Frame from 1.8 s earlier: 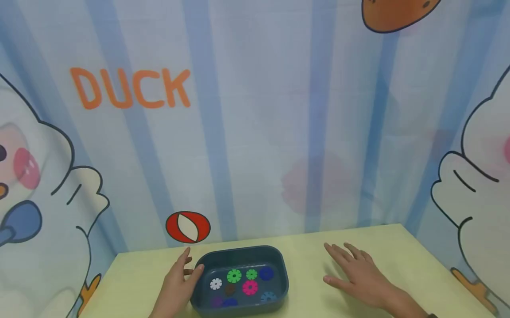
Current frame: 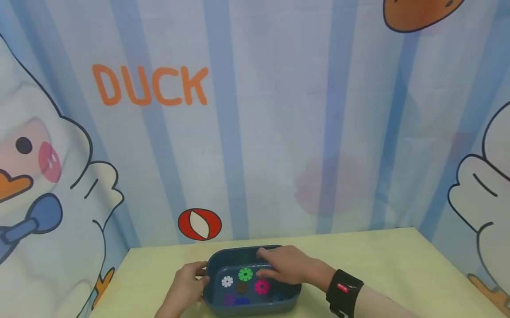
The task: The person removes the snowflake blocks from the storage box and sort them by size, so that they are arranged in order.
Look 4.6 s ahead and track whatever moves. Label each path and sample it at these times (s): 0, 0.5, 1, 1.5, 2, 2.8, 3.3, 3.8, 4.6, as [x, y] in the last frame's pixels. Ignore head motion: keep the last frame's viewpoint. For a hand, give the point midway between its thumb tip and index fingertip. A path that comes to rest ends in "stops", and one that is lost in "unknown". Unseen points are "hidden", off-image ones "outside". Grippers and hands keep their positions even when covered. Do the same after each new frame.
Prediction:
large green snowflake block: [245, 275] [245, 275] [245, 275] [244, 275] [242, 272] [285, 254] [309, 256] [311, 266] [313, 269]
right hand: [257, 260] [252, 265] [245, 263] [242, 266] [245, 264] [278, 248] [300, 248] [304, 258] [296, 245]

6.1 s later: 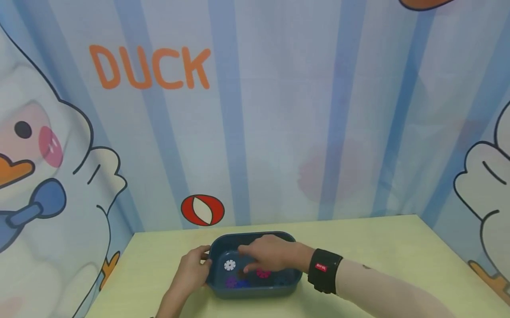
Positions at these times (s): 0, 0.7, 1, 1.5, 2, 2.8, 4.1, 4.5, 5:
dark blue snowflake block: [244, 284] [244, 284] [244, 284] [243, 282] [244, 275] [271, 247] [324, 244] [329, 253] [329, 255]
right hand: [244, 258] [242, 275] [242, 276] [243, 274] [242, 269] [265, 243] [314, 236] [319, 243] [320, 246]

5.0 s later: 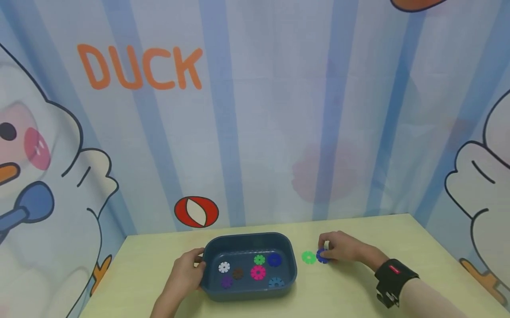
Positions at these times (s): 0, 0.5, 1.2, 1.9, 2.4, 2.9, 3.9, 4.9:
dark blue snowflake block: [274, 260] [274, 260] [274, 260] hidden hidden hidden [279, 240] [309, 245]
right hand: [314, 247] [297, 235] [272, 242] [267, 249] [270, 253] [266, 251] [276, 234] [303, 235]

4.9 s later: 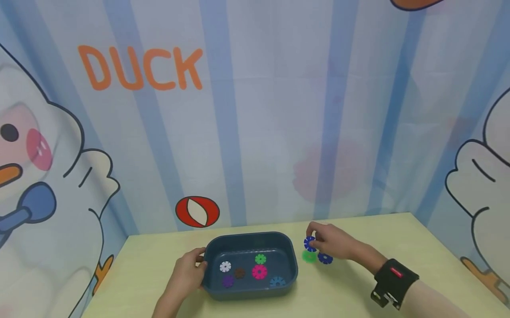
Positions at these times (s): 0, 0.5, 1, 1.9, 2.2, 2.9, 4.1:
dark blue snowflake block: [310, 244] [329, 244] [340, 252] [339, 257] stops
right hand: [304, 234] [320, 235] [329, 242] [319, 236] [302, 239] [281, 243] [270, 270]

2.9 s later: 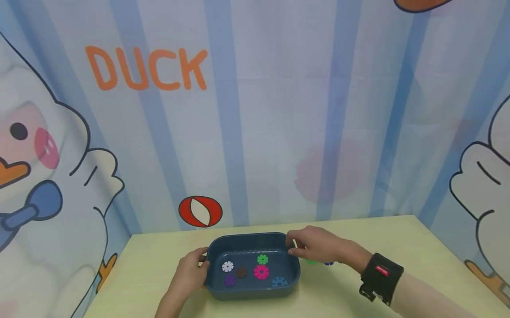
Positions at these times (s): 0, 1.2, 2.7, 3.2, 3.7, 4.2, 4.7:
light blue snowflake block: [280, 283] hidden [286, 249] [301, 247] [318, 244] [331, 244] [345, 247]
right hand: [284, 244] [273, 271] [280, 243] [294, 239] [308, 237] [320, 237] [333, 239]

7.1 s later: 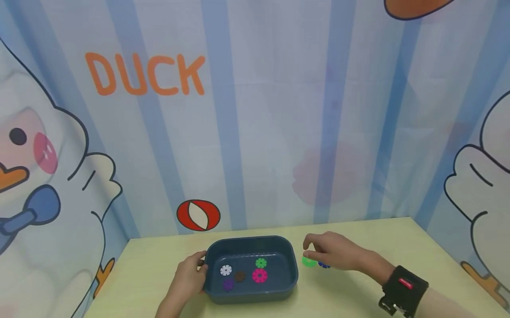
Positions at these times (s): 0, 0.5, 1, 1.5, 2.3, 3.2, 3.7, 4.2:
pink snowflake block: [260, 276] [260, 276] [260, 276] [260, 276] [260, 277] [290, 252] [305, 249] [326, 248]
right hand: [300, 247] [279, 249] [266, 255] [259, 261] [259, 267] [284, 244] [297, 241] [316, 239]

